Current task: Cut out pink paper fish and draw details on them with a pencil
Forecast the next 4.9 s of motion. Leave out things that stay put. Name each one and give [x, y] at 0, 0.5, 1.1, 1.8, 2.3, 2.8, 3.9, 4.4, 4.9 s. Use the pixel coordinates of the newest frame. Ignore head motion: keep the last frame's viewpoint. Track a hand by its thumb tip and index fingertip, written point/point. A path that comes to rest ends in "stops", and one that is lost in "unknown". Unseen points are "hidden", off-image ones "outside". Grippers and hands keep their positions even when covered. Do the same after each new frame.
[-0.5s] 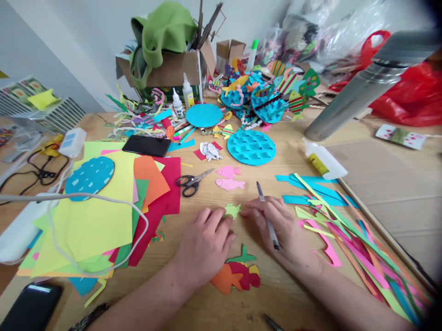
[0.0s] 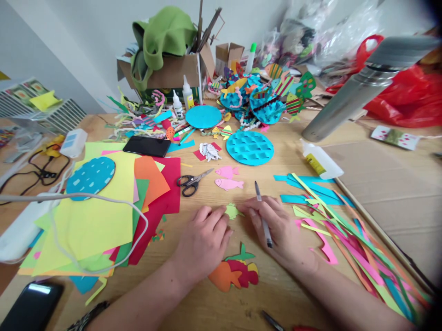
gray pen: [263, 215] [266, 215] [267, 216] [256, 212] [282, 210] [283, 205] [279, 210] [279, 208] [277, 207]
left hand: [230, 228]/[232, 220] [231, 228]/[232, 215] [229, 227]/[231, 214] [237, 237]/[242, 229] [235, 235]/[239, 220] [235, 235]/[239, 218] [236, 238]/[238, 221] [236, 236]/[239, 220] [229, 227]/[235, 216]
right hand: [252, 211]/[243, 211] [254, 210]/[247, 211] [256, 211]/[247, 212] [248, 213]/[233, 204] [277, 208]/[260, 190] [261, 199]/[259, 200] [254, 208]/[257, 208] stops

